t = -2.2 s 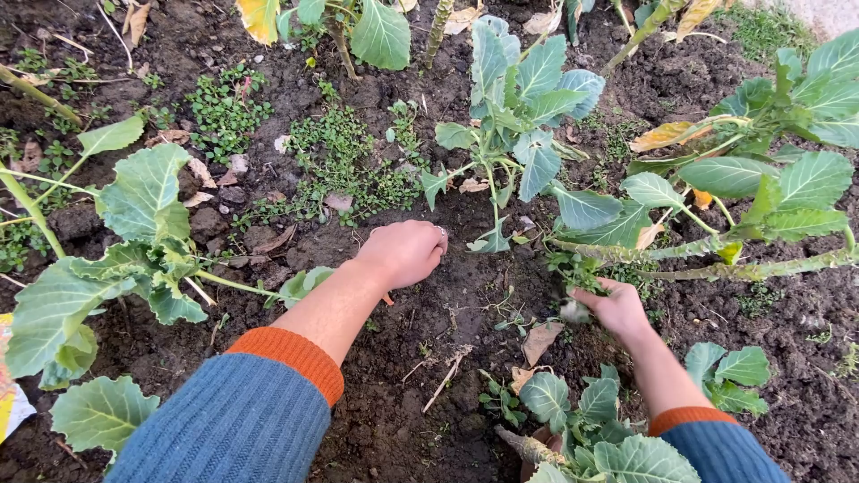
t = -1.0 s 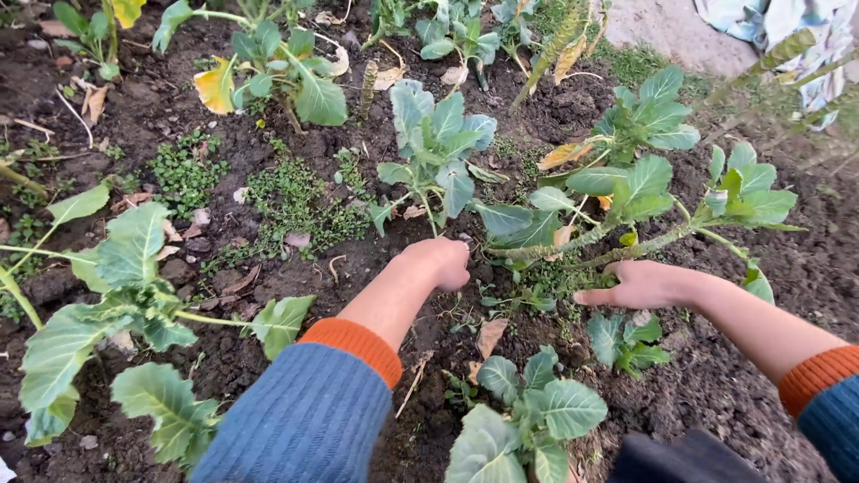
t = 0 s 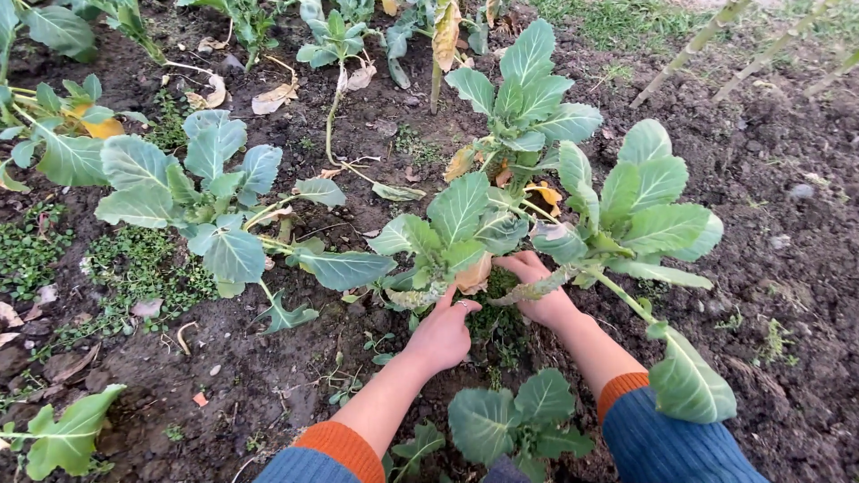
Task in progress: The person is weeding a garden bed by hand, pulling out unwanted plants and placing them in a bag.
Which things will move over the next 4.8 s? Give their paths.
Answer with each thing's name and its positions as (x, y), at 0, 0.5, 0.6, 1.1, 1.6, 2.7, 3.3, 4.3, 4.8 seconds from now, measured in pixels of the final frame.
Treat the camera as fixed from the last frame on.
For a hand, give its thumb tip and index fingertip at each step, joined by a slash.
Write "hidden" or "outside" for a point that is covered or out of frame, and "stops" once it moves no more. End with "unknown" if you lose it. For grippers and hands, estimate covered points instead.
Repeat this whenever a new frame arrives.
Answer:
bunch of leafy green weeds: (497, 319) (497, 319) (497, 319) (497, 319) (494, 321) (554, 289) (568, 315) (493, 350) (497, 354)
left hand: (461, 328)/(478, 309) (459, 312)/(470, 294) (456, 308)/(472, 301) (453, 301)/(464, 295) (453, 300)/(462, 307) (484, 310)/(506, 282) (439, 332)/(461, 325) (426, 335)/(434, 348) (427, 339)/(438, 351)
right hand: (519, 288)/(494, 262) (494, 304)/(494, 277) (513, 300)/(497, 284) (493, 297)/(480, 278) (489, 302)/(483, 287) (610, 274)/(609, 282) (557, 326)/(569, 323) (476, 305)/(478, 308) (480, 308)/(477, 306)

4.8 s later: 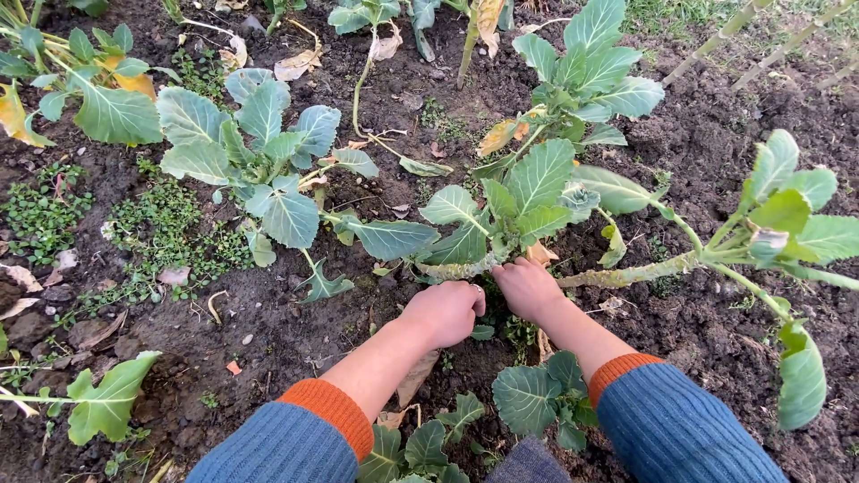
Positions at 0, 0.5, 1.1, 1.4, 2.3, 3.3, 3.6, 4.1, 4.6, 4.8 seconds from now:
bunch of leafy green weeds: (518, 329) (518, 333) (484, 318) (485, 320) (471, 330) (454, 360) (475, 360) (494, 370) (475, 368) (469, 365)
left hand: (467, 308)/(476, 320) (466, 305)/(477, 319) (452, 322)/(455, 338) (409, 329)/(407, 340) (406, 369)/(427, 349) (408, 353)/(416, 356) (425, 339)/(416, 343) (405, 333)/(409, 339) stops
right hand: (505, 283)/(501, 281) (502, 292)/(502, 296) (482, 296)/(492, 288) (491, 307)/(483, 286) (472, 299)/(476, 279) (447, 353)/(441, 329) (447, 360)/(465, 335) (477, 362)/(489, 350) (460, 349)/(456, 325) (453, 354)/(460, 325)

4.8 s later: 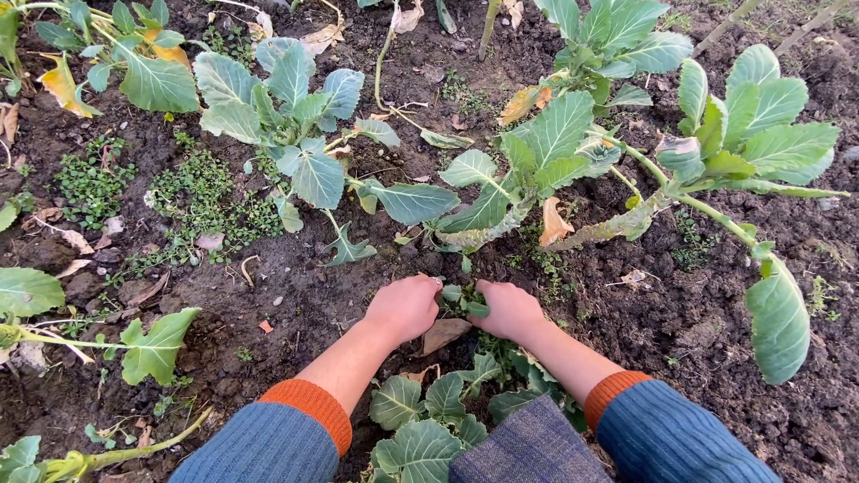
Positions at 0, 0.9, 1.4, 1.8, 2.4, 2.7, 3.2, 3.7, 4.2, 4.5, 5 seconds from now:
bunch of leafy green weeds: (486, 333) (536, 308) (558, 293) (547, 293) (551, 281) (563, 277) (555, 272) (554, 268) (553, 271) (557, 265) (623, 262)
left hand: (428, 301)/(430, 304) (453, 280)/(458, 287) (506, 274)/(511, 281) (500, 267)/(509, 275) (499, 262)/(509, 270) (499, 261)/(507, 269) (495, 261)/(503, 270) (491, 259)/(502, 268) (495, 262)/(504, 270) (494, 262)/(503, 269) (502, 259)/(511, 266)
right hand: (470, 321)/(478, 295) (522, 295)/(531, 293) (541, 264)/(549, 231) (537, 258)/(546, 240) (544, 247)/(542, 238) (561, 242)/(556, 237) (515, 262)/(523, 220) (517, 236)/(520, 220) (523, 236)/(523, 223) (532, 236)/(535, 225) (608, 224)/(615, 227)

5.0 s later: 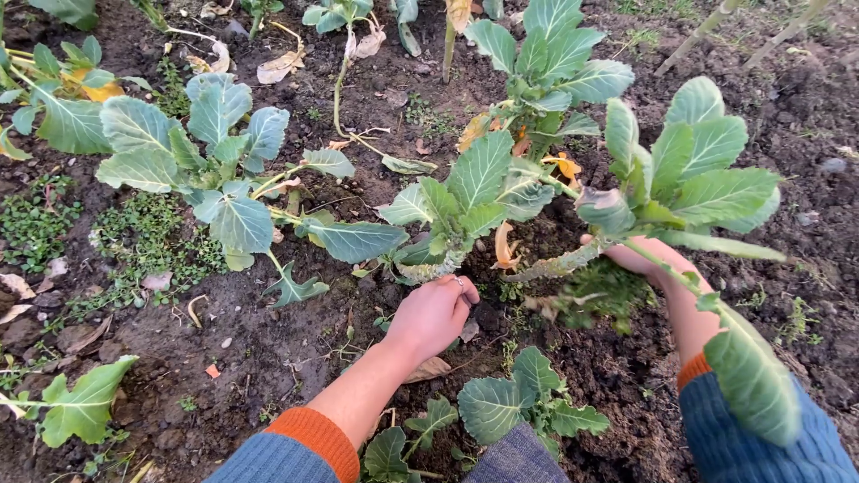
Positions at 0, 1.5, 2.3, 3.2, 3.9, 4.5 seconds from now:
bunch of leafy green weeds: (597, 291) (560, 322) (532, 324) (547, 331) (558, 350) (544, 352)
left hand: (460, 301)/(471, 306) (462, 301)/(472, 308) (464, 304)/(472, 311) (471, 352)/(482, 366) (466, 327)/(474, 341) (449, 312)/(459, 325)
right hand: (580, 252)/(589, 254) (531, 296)/(556, 298) (507, 301)/(515, 285) (530, 326)/(526, 309) (533, 337)/(512, 321) (515, 343)/(504, 317)

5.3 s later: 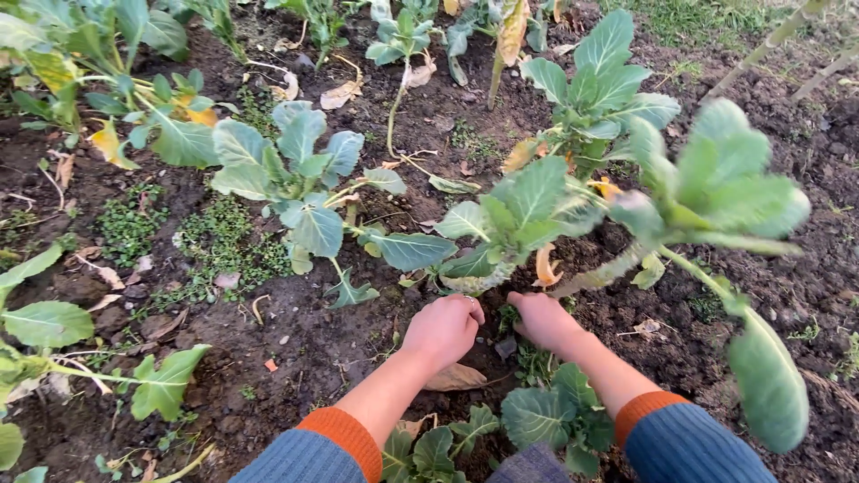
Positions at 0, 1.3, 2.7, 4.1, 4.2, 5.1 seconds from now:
bunch of leafy green weeds: (529, 346) outside hidden hidden hidden hidden
left hand: (465, 318)/(476, 331) outside outside (189, 257)/(208, 259) (180, 260)/(200, 263) (171, 273)/(191, 278)
right hand: (522, 324)/(510, 299) outside (64, 283)/(100, 299) (305, 268)/(296, 250) (300, 266)/(291, 253) (284, 282)/(285, 274)

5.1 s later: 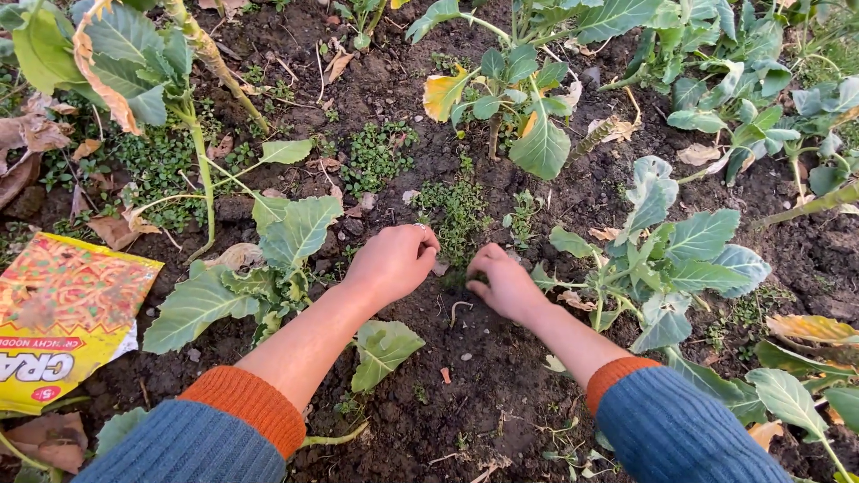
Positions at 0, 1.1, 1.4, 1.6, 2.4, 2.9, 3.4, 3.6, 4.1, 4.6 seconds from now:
small tuft of green weeds: (459, 279) (483, 266) (476, 277) (485, 270) (520, 289) (492, 260) (481, 266) (478, 266) (430, 305) (499, 243)
right hand: (469, 287)/(471, 279) (496, 265)/(491, 252) (481, 296)/(483, 266) (495, 282)/(492, 264) (500, 285)/(503, 269) (482, 271)/(486, 256) (494, 283)/(485, 266) (495, 281)/(484, 269) (445, 323)/(443, 310) (516, 244)/(511, 219)

